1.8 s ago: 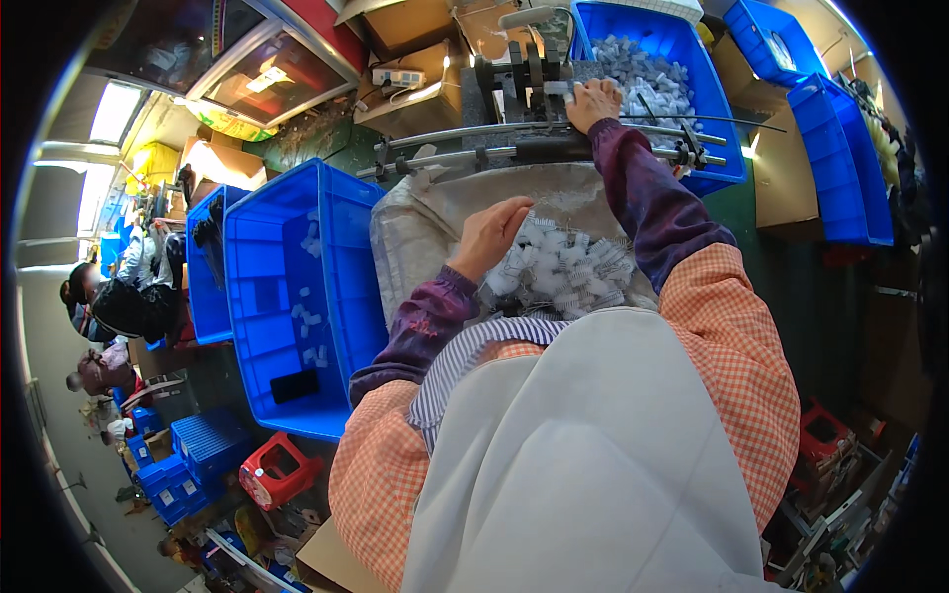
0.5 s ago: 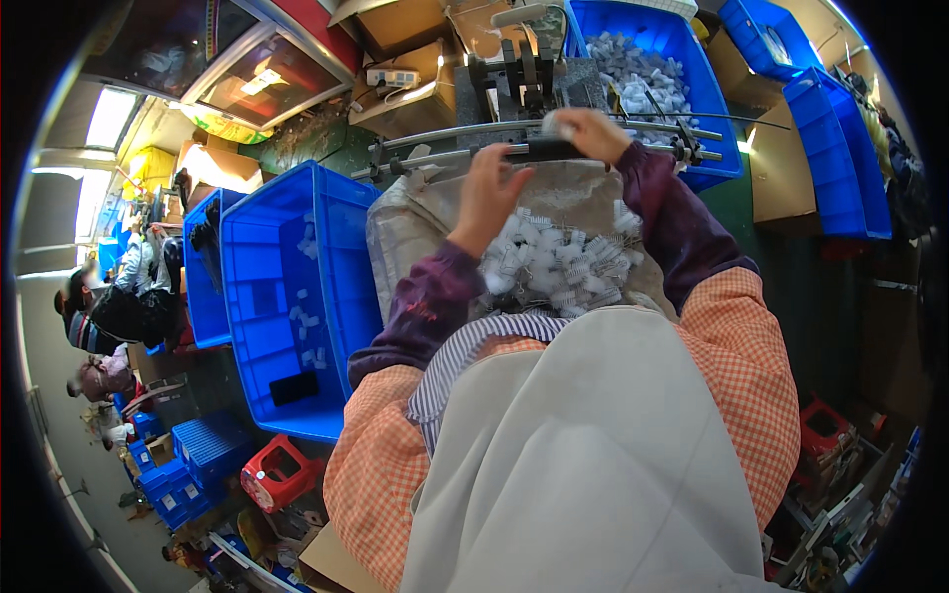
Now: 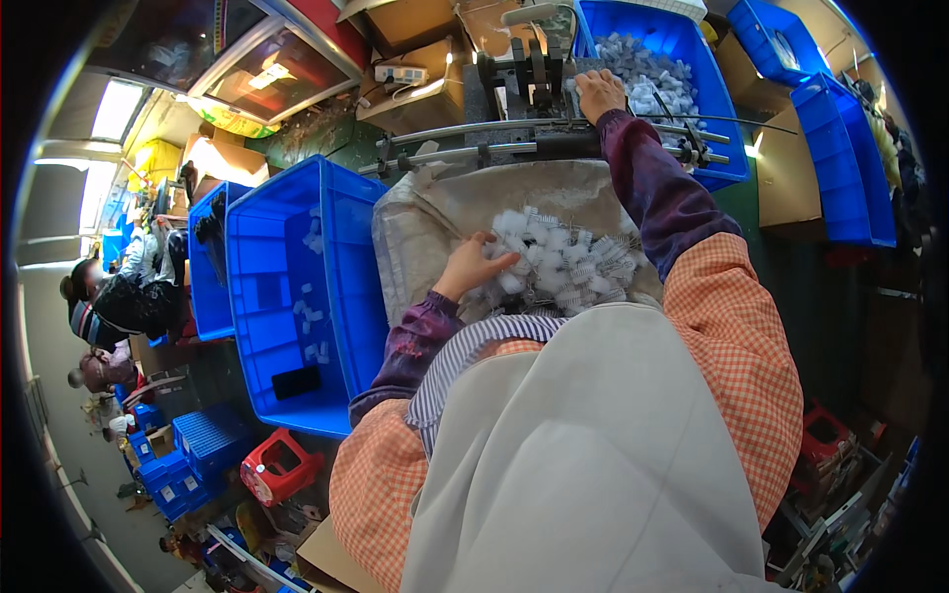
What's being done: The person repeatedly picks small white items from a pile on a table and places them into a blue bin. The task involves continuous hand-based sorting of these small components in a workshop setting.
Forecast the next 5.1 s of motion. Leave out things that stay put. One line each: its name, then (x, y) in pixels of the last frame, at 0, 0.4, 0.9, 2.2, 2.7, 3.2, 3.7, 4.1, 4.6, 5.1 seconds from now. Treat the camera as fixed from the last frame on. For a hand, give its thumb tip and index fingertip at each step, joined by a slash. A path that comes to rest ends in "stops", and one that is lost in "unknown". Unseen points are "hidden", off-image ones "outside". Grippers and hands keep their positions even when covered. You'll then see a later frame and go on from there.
small white bristle brush: hidden hidden (486, 226) (547, 174) (571, 88) (569, 86) (574, 86) (545, 87) (577, 86) hidden
small white bristle brush: hidden hidden hidden hidden hidden hidden (517, 207) (531, 200) (534, 190) (556, 157)
left hand: (509, 256)/(487, 240) (525, 254)/(515, 242) (497, 226)/(490, 223) (531, 166)/(533, 164) (521, 239)/(512, 225) (517, 216)/(509, 207) (512, 208)/(518, 195) (527, 204)/(525, 191) (522, 193)/(521, 183) (544, 163)/(539, 153)
right hand: (581, 88)/(580, 84) (576, 87)/(572, 81) (581, 95)/(590, 89) (566, 160)/(553, 150) (584, 88)/(581, 84) (579, 87)/(580, 82) (587, 91)/(594, 84) (559, 94)/(565, 89) (594, 89)/(595, 85) (571, 143)/(558, 130)

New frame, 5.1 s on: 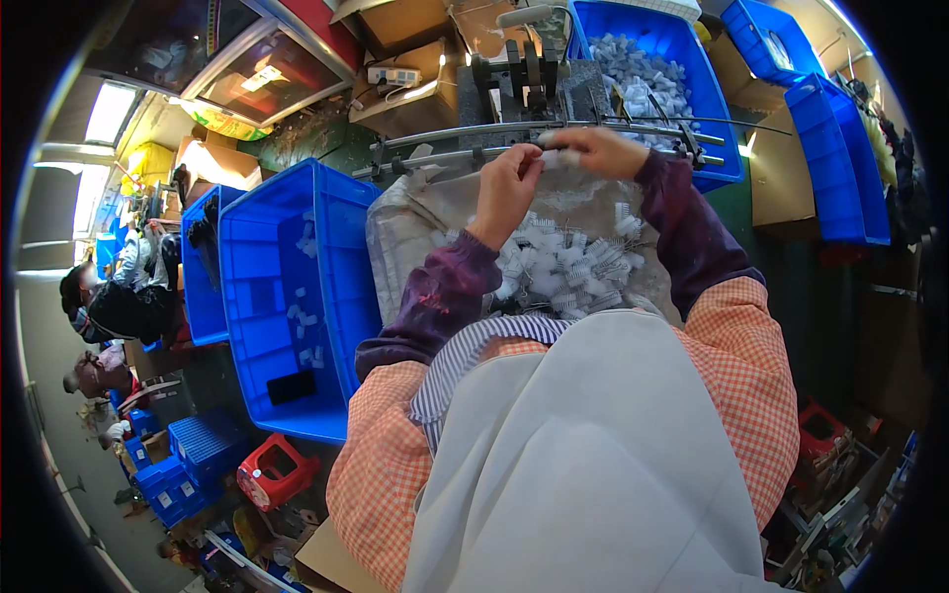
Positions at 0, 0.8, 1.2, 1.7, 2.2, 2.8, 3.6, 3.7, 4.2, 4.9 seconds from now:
small white bristle brush: (555, 159) (569, 87) (568, 87) (557, 87) (653, 46) hidden hidden hidden hidden hidden
small white bristle brush: hidden hidden hidden hidden (531, 217) (532, 218) (542, 190) (543, 179) (571, 87) (568, 86)
left hand: (543, 165)/(537, 155) (523, 232)/(514, 230) (529, 213)/(522, 209) (529, 218)/(518, 216) (530, 224)/(519, 222) (519, 222)/(513, 222) (522, 182)/(528, 177) (518, 186)/(518, 177) (469, 231)/(449, 232) (501, 243)/(484, 237)
right hand: (569, 145)/(557, 131) (577, 89)/(574, 80) (578, 96)/(587, 90) (570, 95)/(575, 90) (646, 51)/(652, 52) (636, 81)/(635, 82) (547, 179)/(533, 173) (541, 174)/(532, 167) (582, 87)/(579, 84) (576, 88)/(575, 84)

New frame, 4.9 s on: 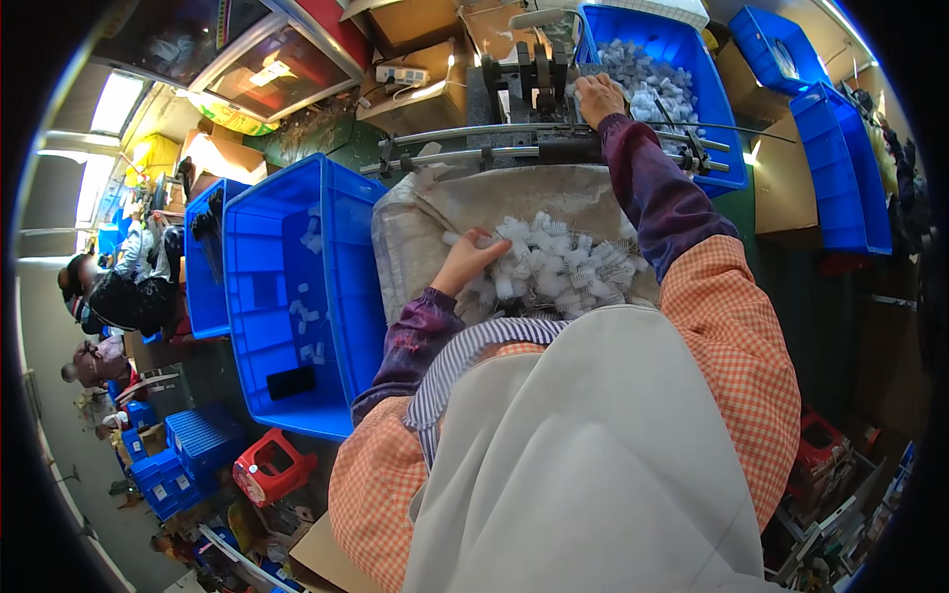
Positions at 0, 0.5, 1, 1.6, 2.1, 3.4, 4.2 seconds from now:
small white bristle brush: (572, 90) (574, 92) (544, 92) (582, 91) hidden hidden hidden
small white bristle brush: hidden (517, 237) (495, 212) (499, 207) (549, 178) (573, 90) (554, 91)
left hand: (505, 245)/(488, 238) (532, 240)/(519, 231) (496, 219)/(489, 212) (491, 209)/(497, 195) (537, 182)/(534, 164) (529, 216)/(530, 201) (531, 213)/(534, 198)
right hand: (579, 92)/(579, 89) (589, 97)/(596, 92) (553, 98)/(560, 94) (606, 96)/(605, 89) (556, 173)/(539, 156) (581, 93)/(580, 86) (564, 98)/(573, 94)

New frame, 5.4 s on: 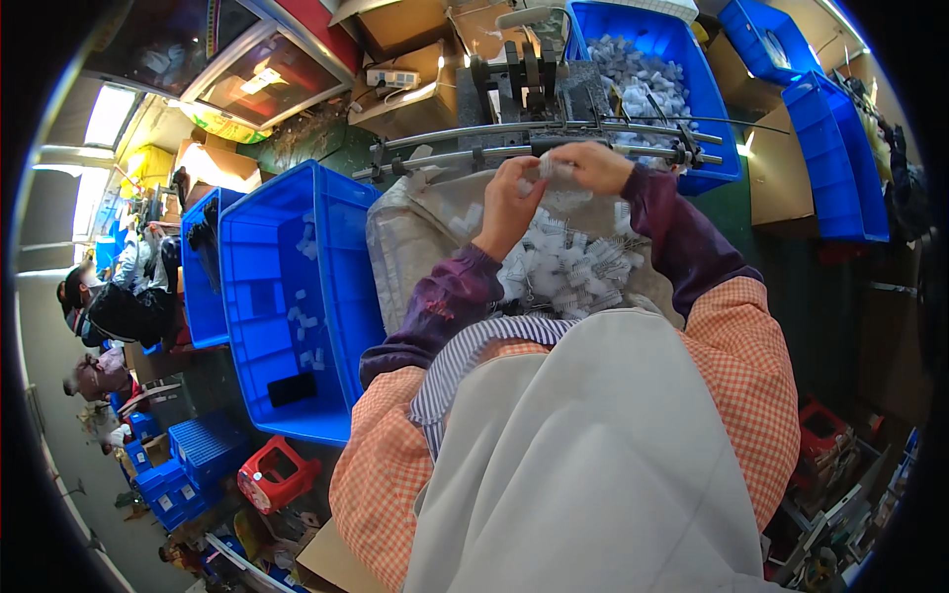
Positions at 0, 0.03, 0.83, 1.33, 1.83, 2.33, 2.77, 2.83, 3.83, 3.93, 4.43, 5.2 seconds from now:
small white bristle brush: (555, 168) (556, 153) (564, 89) (565, 87) (541, 87) (565, 89) hidden hidden hidden hidden hidden hidden
small white bristle brush: hidden hidden (501, 198) (507, 196) (515, 190) (496, 178) (540, 178) (548, 170) (562, 87) (563, 87) (545, 88) (591, 72)
small white bristle brush: hidden hidden hidden hidden hidden hidden hidden hidden hidden (535, 213) (530, 203) (545, 178)
left hand: (542, 181)/(534, 170) (541, 181)/(532, 170) (504, 202)/(508, 191) (507, 203)/(511, 189) (513, 192)/(517, 178) (494, 179)/(494, 170) (532, 175)/(525, 167) (534, 171)/(527, 163) (540, 217)/(536, 212) (541, 211)/(536, 206) (542, 202)/(536, 196) (534, 177)/(534, 174)
right hand: (562, 162)/(547, 151) (562, 151)/(549, 143) (574, 90)/(571, 86) (573, 89)/(575, 82) (552, 95)/(561, 90) (580, 93)/(582, 89) (615, 82)/(616, 71) (588, 118)/(580, 106) (570, 88)/(567, 82) (573, 87)/(573, 82) (557, 97)/(565, 91) (614, 75)/(615, 72)

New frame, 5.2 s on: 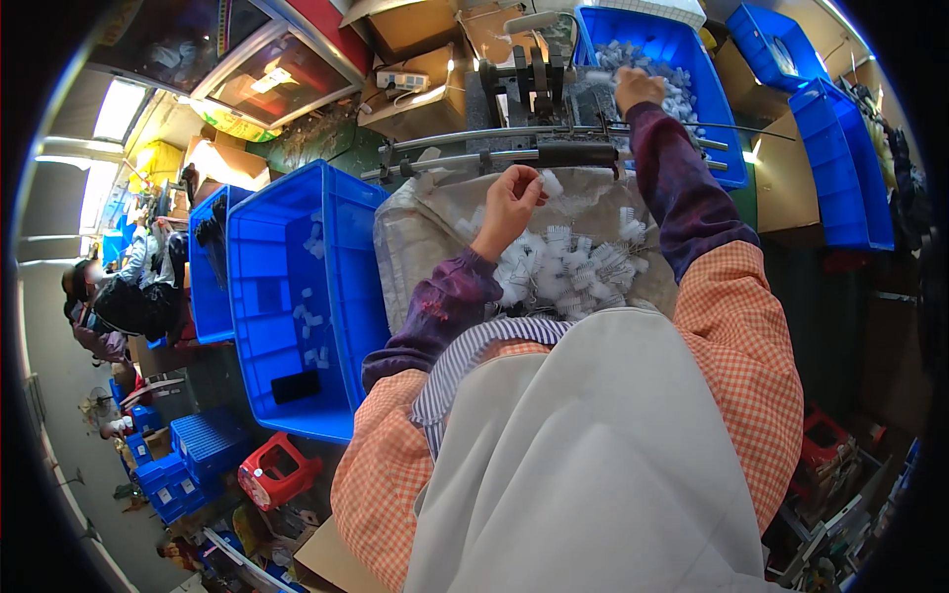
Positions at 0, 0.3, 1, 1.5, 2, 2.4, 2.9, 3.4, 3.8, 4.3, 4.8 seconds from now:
small white bristle brush: (550, 182) (560, 165) (568, 94) (567, 92) (572, 93) (534, 93) (590, 80) hidden hidden hidden hidden
small white bristle brush: hidden hidden hidden hidden hidden (516, 187) (540, 183) (565, 129) (570, 94) stops
left hand: (539, 181)/(540, 179) (542, 167)/(544, 163) (500, 225)/(495, 215) (501, 209)/(504, 196) (510, 199)/(514, 184) (516, 192)/(515, 178) (530, 182)/(526, 176) (524, 177)/(507, 168) (473, 228)/(453, 223) (475, 216)/(471, 211) (468, 198)/(467, 188)
right hand: (620, 80)/(621, 78) (568, 153)/(559, 144) (578, 97)/(573, 91) (575, 95)/(570, 88) (583, 102)/(592, 97) (551, 101)/(557, 97) (614, 82)/(617, 77) (570, 129)/(562, 122) (578, 96)/(576, 91) stops

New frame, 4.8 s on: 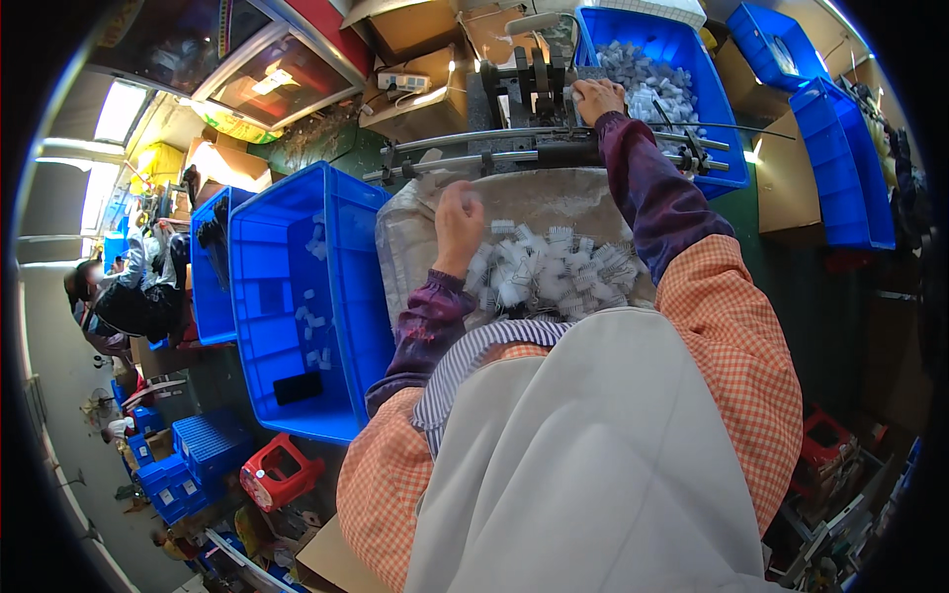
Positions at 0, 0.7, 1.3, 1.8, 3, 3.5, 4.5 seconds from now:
small white bristle brush: (569, 93) (538, 93) (594, 79) hidden hidden hidden hidden
small white bristle brush: (470, 202) (509, 194) (536, 194) (573, 120) (570, 94) (557, 94) (581, 98)
left hand: (471, 198)/(470, 189) (498, 196)/(498, 183) (525, 196)/(526, 184) (532, 192)/(525, 176) (497, 230)/(496, 220) (499, 202)/(505, 187) (563, 238)/(552, 209)
right hand: (578, 94)/(575, 89) (552, 102)/(560, 98) (622, 80)/(625, 75) (579, 125)/(573, 119) (579, 104)/(588, 97) (569, 103)/(575, 98) (586, 102)/(582, 97)

